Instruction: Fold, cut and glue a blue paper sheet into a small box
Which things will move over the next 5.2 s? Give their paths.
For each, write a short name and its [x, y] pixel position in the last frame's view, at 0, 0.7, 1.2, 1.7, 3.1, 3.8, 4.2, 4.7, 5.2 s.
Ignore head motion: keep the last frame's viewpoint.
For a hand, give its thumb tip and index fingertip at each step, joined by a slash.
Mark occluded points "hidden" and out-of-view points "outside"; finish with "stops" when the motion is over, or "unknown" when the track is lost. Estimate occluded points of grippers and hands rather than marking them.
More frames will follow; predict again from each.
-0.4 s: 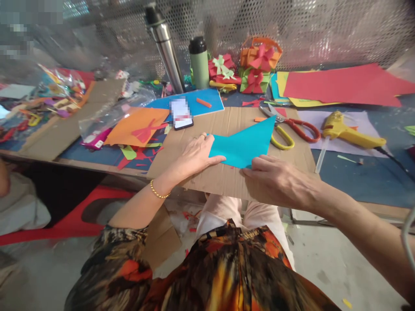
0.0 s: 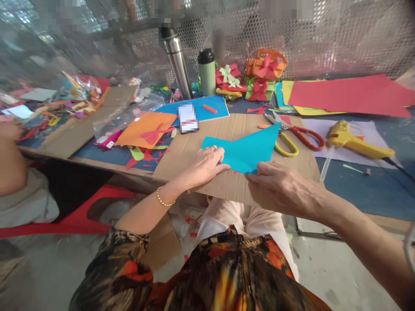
blue paper sheet: [246, 152] [246, 153] [247, 154] [246, 150] [244, 154] [233, 158] [241, 166] [241, 161] [238, 160]
scissors with red and yellow handles: [290, 131] [290, 131] [290, 131] [290, 131] [287, 128] [305, 130] [331, 193] [333, 194] [321, 182]
left hand: [227, 166]/[220, 165] [200, 158]/[195, 157] [207, 148]/[208, 153] [224, 170]/[230, 168] [229, 174]/[230, 168] [234, 200]/[230, 171] [231, 199]/[232, 174] [241, 187]/[239, 159] [239, 172]/[233, 157]
right hand: [257, 186]/[252, 188] [258, 183]/[258, 190] [256, 182]/[258, 190] [249, 179]/[250, 185] [285, 138]/[288, 138] [299, 136]/[300, 126] [318, 207]/[311, 177] [317, 206]/[310, 179] [303, 195]/[301, 171]

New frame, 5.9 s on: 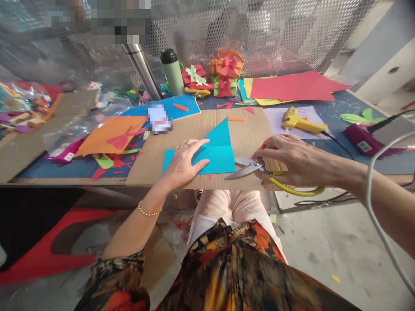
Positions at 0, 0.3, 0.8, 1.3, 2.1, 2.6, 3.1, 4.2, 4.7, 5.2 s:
blue paper sheet: [213, 153] [217, 157] [229, 162] [230, 161] [229, 161] [230, 162] [230, 162] [224, 163] stops
scissors with red and yellow handles: [267, 169] [269, 181] [279, 200] [281, 203] [266, 195] [261, 196] [253, 196] [243, 193] [238, 195] [234, 193]
left hand: [209, 159]/[209, 143] [211, 165]/[216, 153] [222, 173]/[232, 163] [220, 171]/[232, 163] [226, 170]/[231, 163] [228, 169]/[233, 163] [229, 167]/[233, 163] [186, 171]/[199, 170] stops
right hand: [261, 176]/[252, 162] [264, 188]/[248, 171] [282, 200]/[259, 184] [281, 204]/[258, 189] [266, 196]/[249, 185] [260, 194]/[254, 185] [250, 195]/[246, 187] [245, 192]/[239, 186] [239, 195]/[235, 189] [233, 194]/[228, 185]

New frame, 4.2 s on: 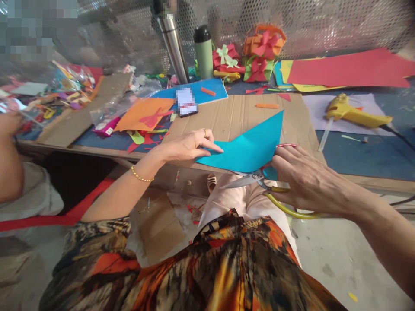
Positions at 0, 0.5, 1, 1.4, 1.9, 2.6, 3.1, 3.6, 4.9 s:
blue paper sheet: [250, 149] [250, 149] [249, 147] [249, 145] [249, 142] [250, 138] [251, 136] [245, 152] [248, 144]
scissors with red and yellow handles: [267, 181] [261, 182] [257, 180] [252, 179] [245, 178] [237, 175] [234, 176] [335, 130] [283, 103]
left hand: [208, 153]/[221, 154] [207, 153]/[221, 156] [206, 153]/[221, 156] [207, 153]/[222, 156] [205, 154]/[220, 154] [205, 154]/[220, 155] [206, 155]/[220, 156] [212, 164]/[218, 153] [223, 157]/[219, 153]
right hand: [269, 181]/[263, 174] [262, 182]/[258, 176] [255, 181]/[251, 171] [249, 182]/[249, 173] [242, 178]/[242, 169] [235, 176]/[232, 166] [232, 180]/[227, 170] [318, 142]/[328, 119] [280, 106]/[286, 106]

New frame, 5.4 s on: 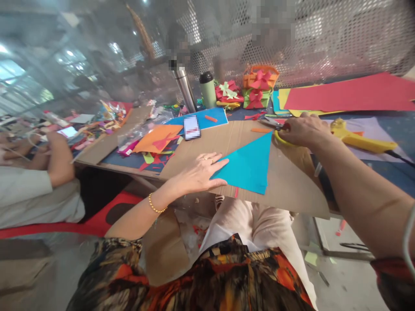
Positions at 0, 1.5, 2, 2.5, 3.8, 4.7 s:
blue paper sheet: [248, 165] [233, 156] [233, 156] [234, 155] hidden [241, 158]
right hand: [276, 130]/[283, 131] [277, 129]/[284, 130] [278, 130]/[285, 130] [278, 129]/[279, 119] [266, 150]/[262, 133] [267, 175]/[272, 184]

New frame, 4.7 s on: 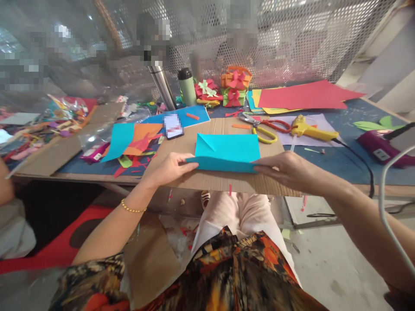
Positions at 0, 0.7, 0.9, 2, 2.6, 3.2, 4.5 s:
left hand: [199, 163]/[199, 168] [201, 145]/[196, 148] [201, 144]/[195, 146] [203, 140]/[198, 141] [203, 141]/[200, 143] [202, 145]/[193, 137] [220, 154]/[210, 146]
right hand: [252, 167]/[256, 174] [246, 146]/[251, 130] [251, 150]/[254, 133] [252, 148]/[253, 136] [252, 147]/[253, 137] [252, 148]/[253, 139] [218, 172]/[224, 170]

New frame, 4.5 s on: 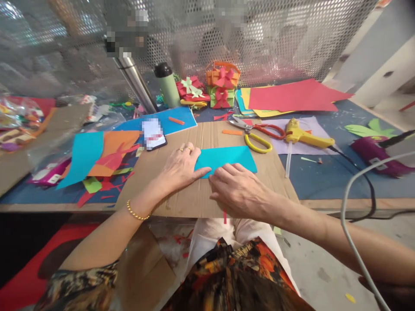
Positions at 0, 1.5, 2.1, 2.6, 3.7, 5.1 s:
blue paper sheet: [224, 160] [220, 160] [223, 159] [222, 160] [215, 163] [218, 161]
left hand: [211, 168]/[199, 157] [206, 167]/[200, 164] [223, 177]/[214, 178] [216, 178]/[207, 175] [187, 178]/[174, 179] [211, 176]/[199, 174]
right hand: [210, 193]/[217, 188] [230, 172]/[242, 176] [229, 173]/[239, 175] [229, 173]/[239, 175] [229, 173]/[240, 175] [225, 170]/[241, 176]

